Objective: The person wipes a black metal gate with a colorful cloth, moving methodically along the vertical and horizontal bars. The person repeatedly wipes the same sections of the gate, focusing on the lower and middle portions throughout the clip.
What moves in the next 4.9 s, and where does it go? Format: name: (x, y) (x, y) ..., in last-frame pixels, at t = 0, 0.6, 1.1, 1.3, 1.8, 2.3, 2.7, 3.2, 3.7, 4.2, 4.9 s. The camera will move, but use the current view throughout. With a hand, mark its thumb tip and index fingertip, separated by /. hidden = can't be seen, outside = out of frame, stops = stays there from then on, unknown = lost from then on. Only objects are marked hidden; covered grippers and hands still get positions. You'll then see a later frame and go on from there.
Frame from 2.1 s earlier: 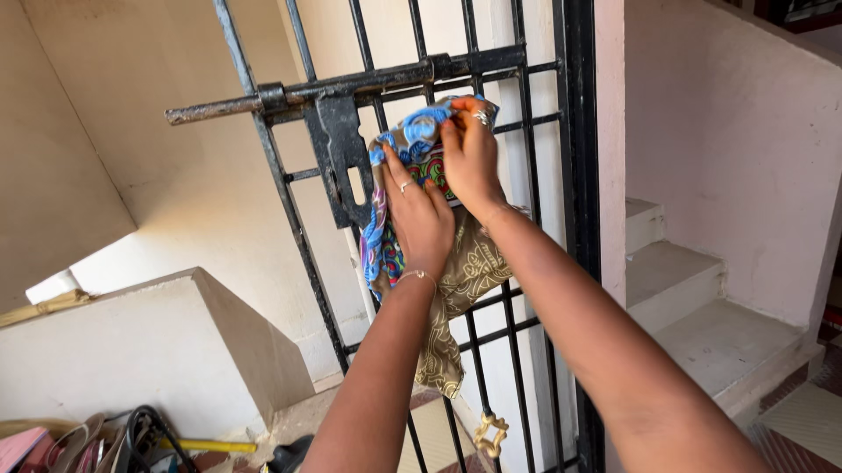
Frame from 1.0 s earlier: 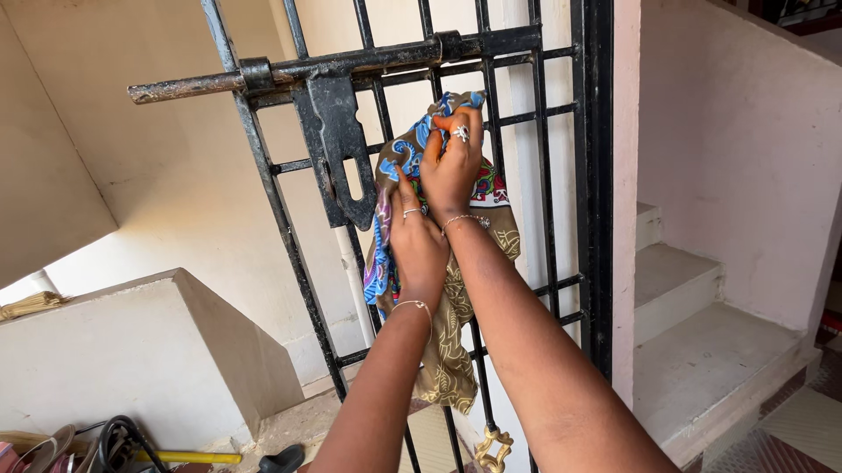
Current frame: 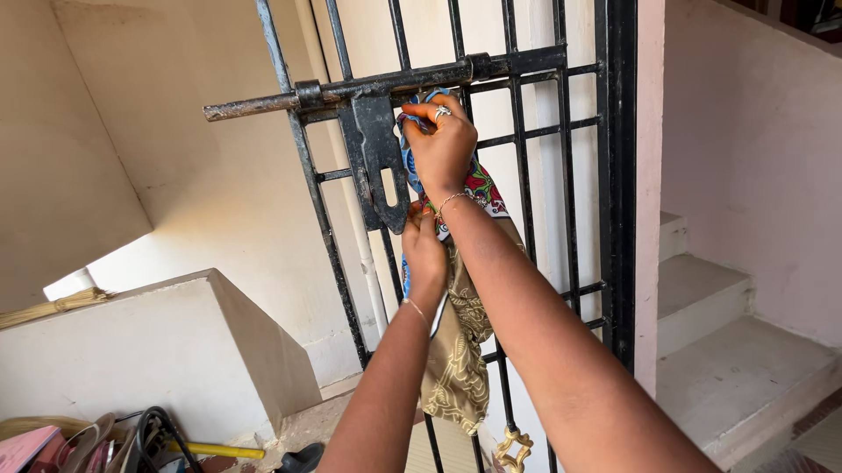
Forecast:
colorful patterned cloth: (458, 243) (464, 269) (452, 256) (463, 252) (465, 261) (469, 275) (465, 297) (466, 315) (474, 292) (462, 311) (467, 305)
left hand: (426, 213)/(430, 205) (443, 258)/(442, 257) (441, 206)/(416, 195) (427, 170)/(421, 181) (431, 190)/(429, 194) (435, 221)/(436, 226) (441, 248)/(441, 250) (448, 269)/(443, 273) (436, 267)/(450, 262) (416, 260)/(447, 256) (410, 263)/(451, 256)
right hand: (408, 120)/(409, 109) (413, 187)/(412, 178) (471, 158)/(482, 151) (460, 145)/(476, 143) (465, 164)/(475, 164) (470, 206)/(475, 208) (471, 237)/(475, 237) (477, 271)/(483, 269) (436, 246)/(460, 200) (436, 284)/(456, 237) (428, 271)/(456, 218)

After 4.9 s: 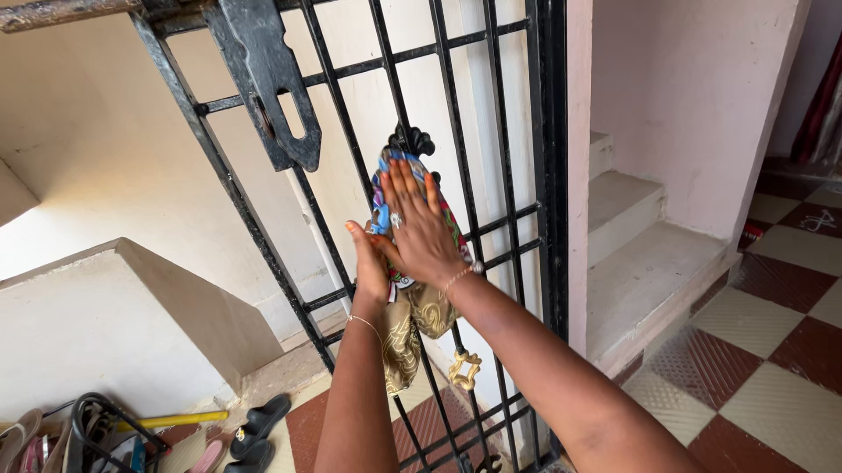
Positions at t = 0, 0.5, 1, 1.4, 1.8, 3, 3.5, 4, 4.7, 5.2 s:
colorful patterned cloth: (414, 263) (413, 268) (411, 279) (400, 291) (416, 285) (416, 345) (426, 385) (442, 360) (442, 350) (451, 373)
left hand: (346, 225)/(392, 211) (355, 223)/(394, 209) (390, 254)/(374, 240) (400, 295)/(388, 275) (409, 256)/(382, 235) (417, 349)/(405, 343) (389, 399)/(405, 384) (432, 374)/(403, 362) (418, 319)/(424, 326) (425, 332)/(427, 338)
right hand: (366, 233)/(389, 169) (373, 234)/(391, 180) (392, 265)/(401, 233) (413, 292)/(409, 271) (423, 239)/(433, 219) (449, 325)/(450, 311) (447, 328)/(445, 334) (457, 316)/(443, 325) (444, 301)/(443, 310) (447, 313)/(445, 312)

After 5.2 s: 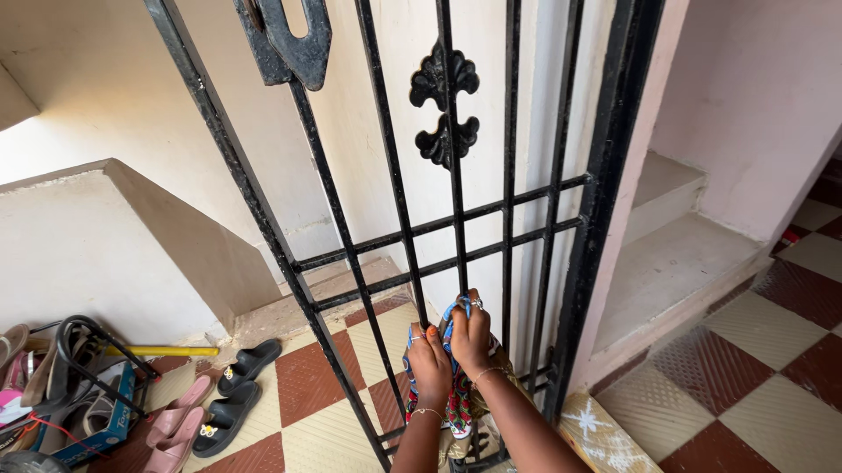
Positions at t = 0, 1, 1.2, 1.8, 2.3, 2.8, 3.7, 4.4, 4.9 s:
colorful patterned cloth: (454, 374) (456, 390) (455, 389) (455, 386) (458, 390) (461, 402) (457, 156) (459, 166) (461, 203)
left hand: (431, 325)/(431, 330) (433, 350)/(432, 352) (433, 351)/(432, 353) (433, 350)/(430, 353) (432, 349)/(429, 351) (431, 410)/(425, 408) (472, 68)/outside (461, 106)/(432, 45) (469, 169)/(450, 135)
right hand: (459, 306)/(456, 304) (455, 326)/(462, 313) (452, 325)/(462, 312) (449, 324)/(460, 311) (448, 324)/(461, 308) (477, 351)/(474, 328) outside/(497, 19) outside/(489, 53) (501, 78)/(495, 109)

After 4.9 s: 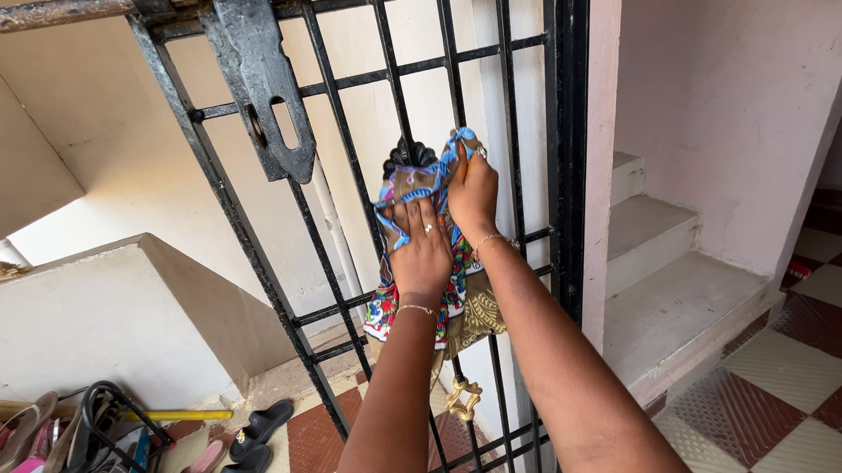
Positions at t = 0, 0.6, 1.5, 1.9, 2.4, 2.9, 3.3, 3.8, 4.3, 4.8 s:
colorful patterned cloth: (434, 250) (452, 285) (458, 318) (453, 335) (452, 343) (476, 337) (475, 346) (473, 358) (472, 356) (468, 366)
left hand: (437, 222)/(420, 196) (445, 269)/(433, 247) (448, 316)/(437, 292) (450, 315)/(441, 300) (451, 334)/(442, 313) (435, 303)/(438, 311) (437, 307)/(448, 314) (444, 304)/(455, 323) (443, 305)/(450, 325) (447, 317)/(437, 311)
right hand: (458, 149)/(457, 172) (455, 204)/(466, 197) (463, 254)/(477, 223) (468, 288)/(477, 262) (472, 293)/(482, 261) (472, 280)/(475, 270) (477, 305)/(494, 279) (491, 299)/(484, 299) (479, 287)/(474, 306) (477, 300)/(474, 315)

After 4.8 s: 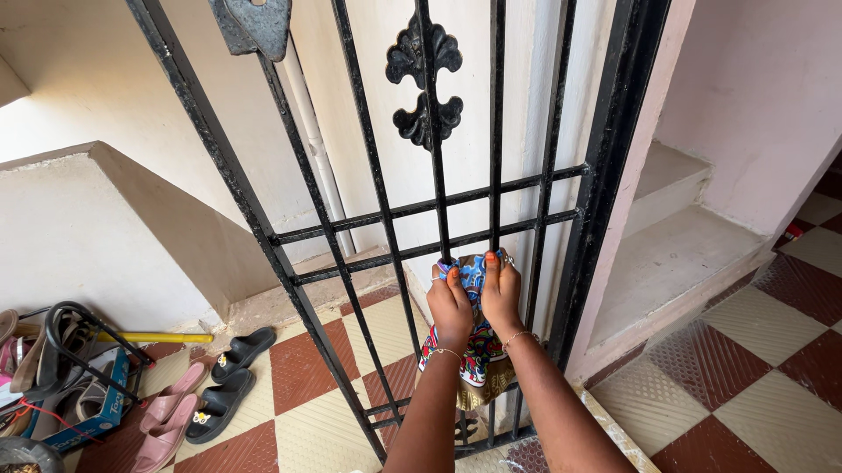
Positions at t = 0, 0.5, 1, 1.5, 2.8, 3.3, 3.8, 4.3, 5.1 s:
colorful patterned cloth: (474, 326) (466, 341) (464, 347) (469, 355) (461, 398) (489, 445) (551, 180) (526, 129) (543, 185)
left hand: (453, 270)/(441, 262) (454, 285)/(446, 289) (457, 299)/(445, 303) (458, 328)/(435, 318) (460, 406)/(453, 390) (492, 407)/(480, 387) (550, 118)/(518, 104) outside (523, 45)/(509, 54)
right hand: (491, 253)/(484, 269) (490, 277)/(483, 293) (487, 293)/(483, 304) (487, 304)/(483, 313) (483, 357)/(487, 358) (513, 402)/(511, 391) (608, 65)/(614, 36) outside (572, 38)/(560, 66)

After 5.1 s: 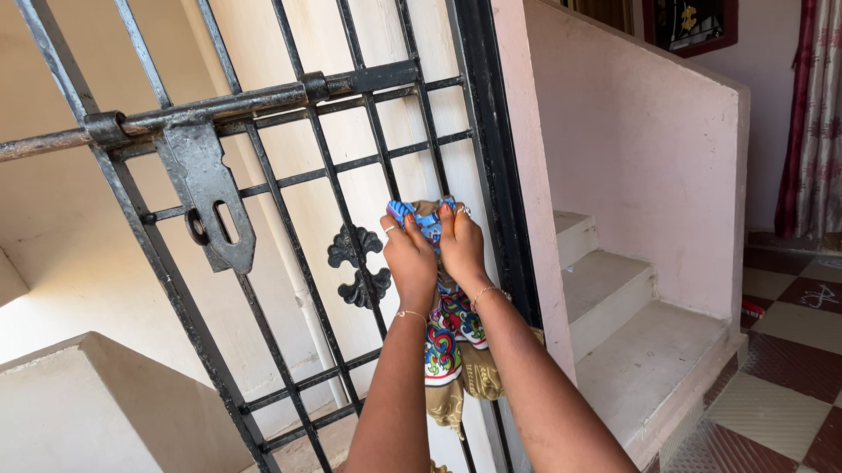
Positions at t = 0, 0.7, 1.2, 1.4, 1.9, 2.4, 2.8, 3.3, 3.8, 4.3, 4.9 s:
colorful patterned cloth: (447, 302) (453, 329) (455, 340) (454, 343) (451, 340) (448, 340) (452, 347) (461, 367) (467, 394) (474, 402) (474, 404)
left hand: (408, 218)/(403, 223) (421, 252)/(415, 257) (427, 274)/(421, 278) (428, 282)/(419, 284) (422, 296)/(423, 286) (442, 326)/(432, 298) (449, 339)/(439, 313) (464, 367)/(452, 341) (451, 384)/(444, 375) (450, 366)/(460, 378) (453, 374)/(452, 377)
right hand: (445, 207)/(446, 221) (455, 241)/(452, 253) (460, 261)/(454, 271) (459, 262)/(456, 272) (461, 278)/(465, 261) (461, 297)/(471, 266) (464, 308)/(465, 285) (462, 337)/(468, 310) (470, 367)/(472, 342) (477, 363)/(486, 343) (475, 343)/(473, 346)

